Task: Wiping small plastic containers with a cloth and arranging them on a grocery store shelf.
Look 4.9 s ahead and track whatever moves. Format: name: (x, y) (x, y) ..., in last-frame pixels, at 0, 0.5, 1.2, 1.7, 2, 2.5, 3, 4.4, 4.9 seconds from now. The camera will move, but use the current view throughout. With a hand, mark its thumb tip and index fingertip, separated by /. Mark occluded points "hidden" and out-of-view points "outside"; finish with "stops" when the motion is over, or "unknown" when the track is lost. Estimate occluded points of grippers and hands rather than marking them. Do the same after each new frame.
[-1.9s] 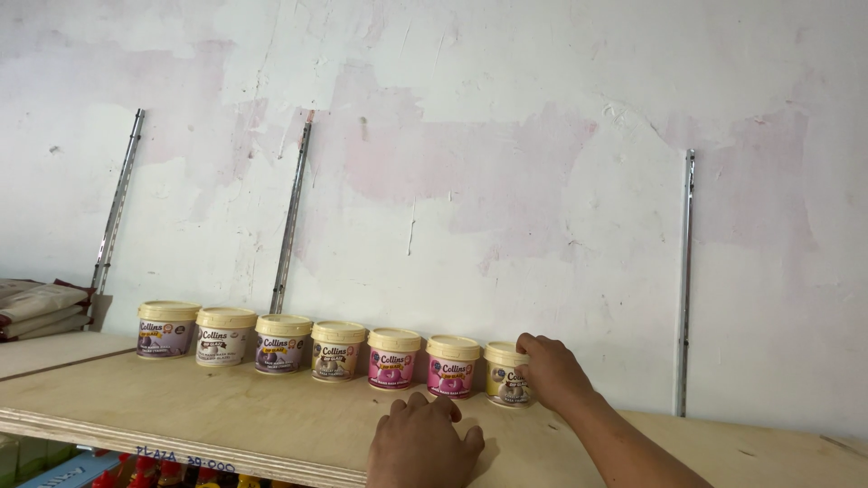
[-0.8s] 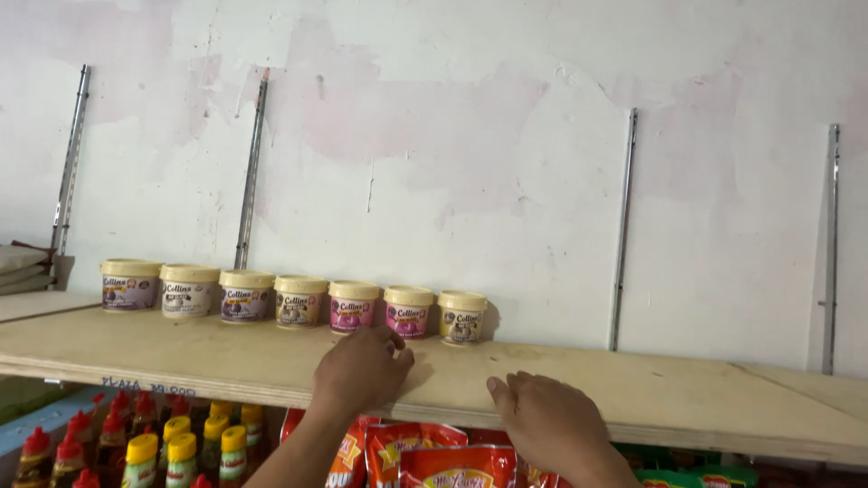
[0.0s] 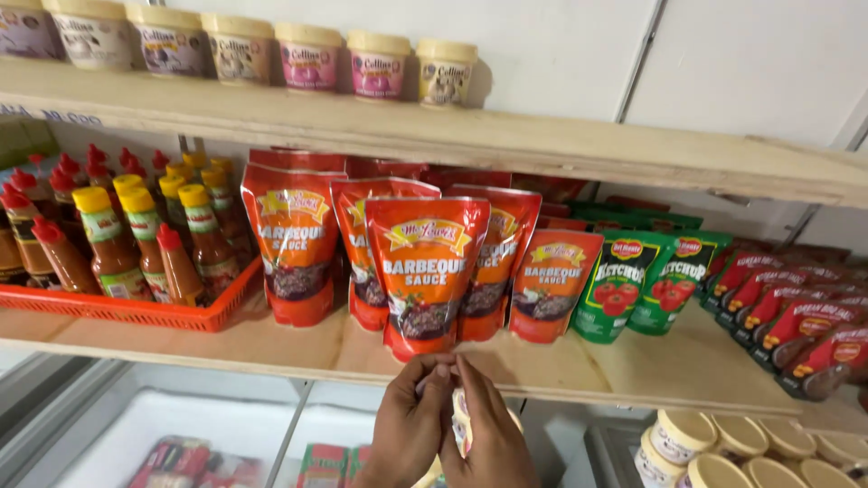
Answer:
yellow-label Collins tub: hidden (424, 455) outside outside outside outside outside outside outside
small mauve cloth: (426, 384) outside outside outside outside outside outside outside outside
left hand: (444, 370)/(458, 364) outside outside outside outside outside outside outside outside
right hand: (444, 425)/(465, 355) outside/(437, 465) outside outside outside outside outside outside outside

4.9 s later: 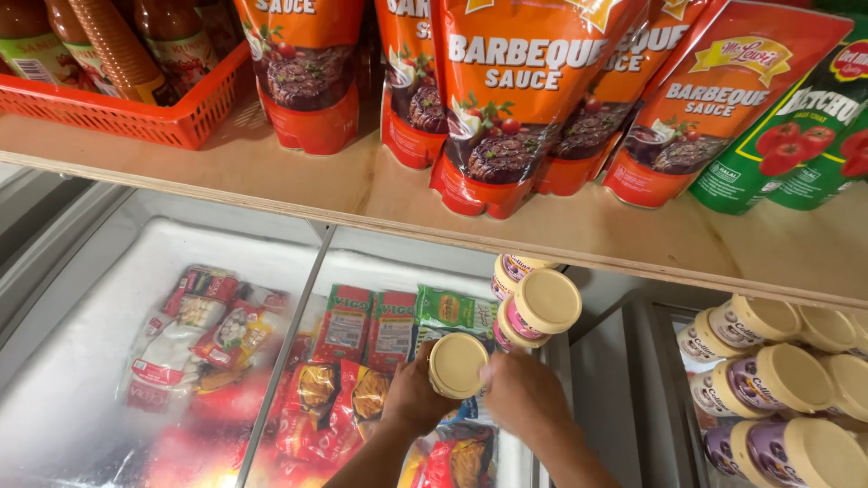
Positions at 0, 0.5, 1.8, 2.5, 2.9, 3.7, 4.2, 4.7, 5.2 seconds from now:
yellow-label Collins tub: (457, 367) (459, 361) (498, 398) (497, 387) (515, 365) (528, 366) (532, 368) (699, 243) hidden
small mauve cloth: (460, 371) (449, 387) hidden hidden hidden (478, 378) (487, 387) (567, 219) hidden
left hand: (461, 395)/(447, 347) (456, 391)/(441, 349) (488, 384)/(503, 381) (503, 388)/(489, 363) (533, 383)/(528, 338) (446, 355)/(446, 333) (553, 419)/(525, 334) (629, 245)/(606, 163) unknown
right hand: (487, 399)/(479, 392) (450, 373)/(442, 374) (515, 363)/(481, 363) (540, 357)/(494, 341) (525, 359)/(520, 348) (587, 352)/(542, 325) (616, 351)/(556, 324) (654, 283)/(705, 171) unknown

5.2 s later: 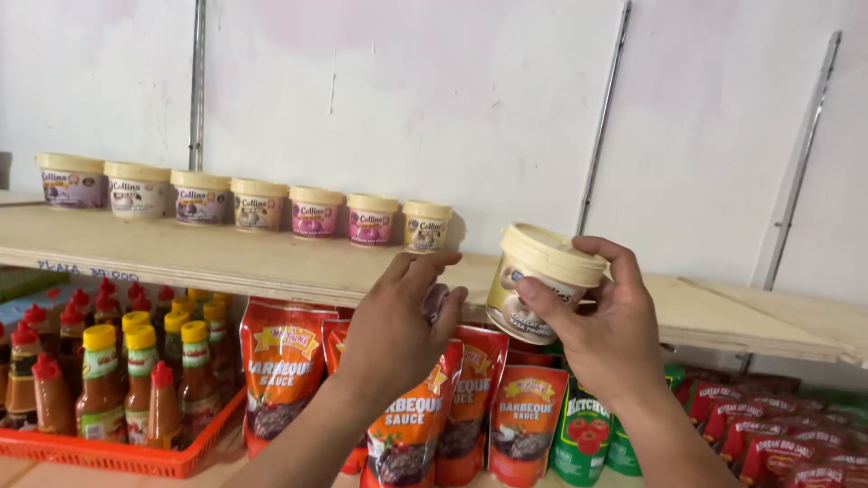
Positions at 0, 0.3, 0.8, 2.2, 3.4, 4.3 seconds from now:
yellow-label Collins tub: (545, 283) (513, 259) (491, 244) (479, 232) stops
small mauve cloth: (434, 301) (423, 281) hidden hidden hidden hidden
left hand: (458, 294)/(452, 261) (444, 276)/(428, 254) (444, 276)/(423, 268) (446, 268)/(424, 261) stops
right hand: (533, 281)/(574, 243) (495, 252)/(532, 225) (486, 237)/(508, 223) (491, 226)/(490, 213) stops

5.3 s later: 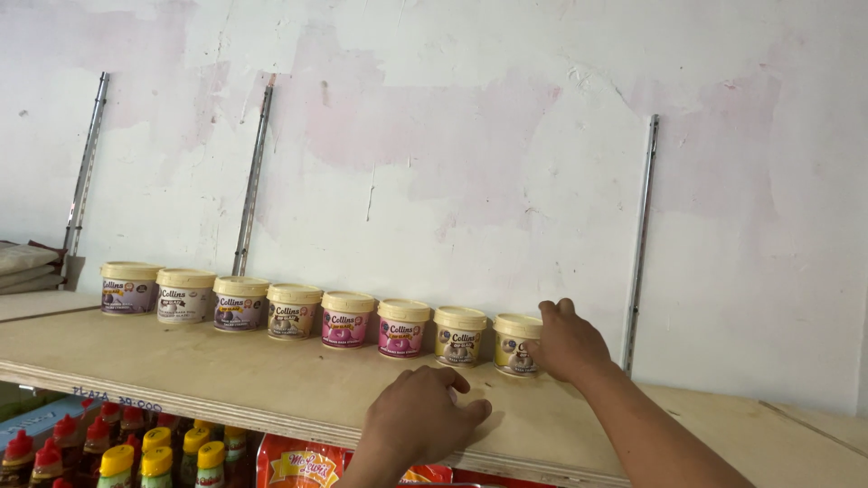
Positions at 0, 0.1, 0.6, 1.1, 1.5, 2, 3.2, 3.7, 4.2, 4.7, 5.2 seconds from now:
small mauve cloth: hidden hidden (450, 388) (469, 478) outside outside hidden hidden hidden outside outside
left hand: (485, 409)/(459, 395) (483, 405)/(459, 392) (465, 395)/(462, 385) (513, 443)/(517, 428) (510, 445)/(515, 432) outside outside outside outside outside outside
right hand: (527, 348)/(542, 309) (537, 351)/(563, 322) (600, 443)/(612, 418) (597, 451)/(592, 412) (601, 460)/(603, 417) outside outside unknown

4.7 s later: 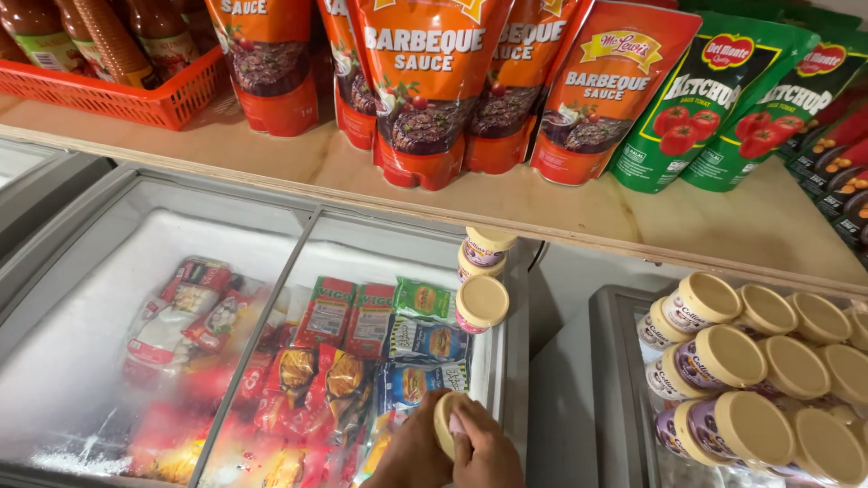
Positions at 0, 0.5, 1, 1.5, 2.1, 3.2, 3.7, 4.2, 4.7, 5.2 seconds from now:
pink-label Collins tub: (452, 428) (454, 435) (438, 417) (449, 430) (444, 429) (439, 424) (453, 432) (461, 422) (451, 392) (431, 362)
small mauve cloth: (457, 424) (517, 407) (450, 413) (460, 410) (457, 429) (450, 405) (479, 396) (477, 381) (508, 430) (504, 416)
left hand: (466, 457)/(448, 394) (467, 464)/(465, 413) (453, 443)/(443, 379) (457, 458)/(449, 393) (462, 450)/(454, 400) (451, 436)/(442, 431) (466, 442)/(467, 405) (478, 405)/(476, 397) (458, 379)/(452, 368) (449, 358)/(427, 344)
right hand: (462, 422)/(464, 399) (540, 398)/(525, 389) (452, 417)/(451, 403) (454, 409)/(455, 400) (469, 419)/(466, 389) (469, 435)/(462, 412) (509, 395)/(479, 381) (507, 405)/(501, 378) (525, 417)/(505, 396) (536, 405)/(491, 383)

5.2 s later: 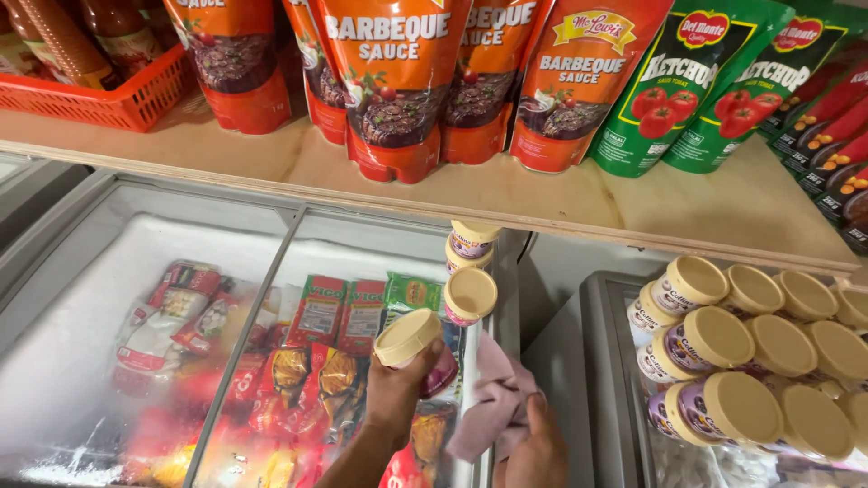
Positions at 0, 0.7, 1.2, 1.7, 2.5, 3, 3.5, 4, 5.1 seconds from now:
pink-label Collins tub: (416, 352) (507, 313) (734, 30) outside outside outside outside outside outside
left hand: (434, 348)/(414, 335) (539, 310)/(493, 275) outside outside outside outside outside stops
right hand: (523, 390)/(478, 371) (509, 356)/(518, 293) (658, 121)/outside outside outside outside outside outside outside

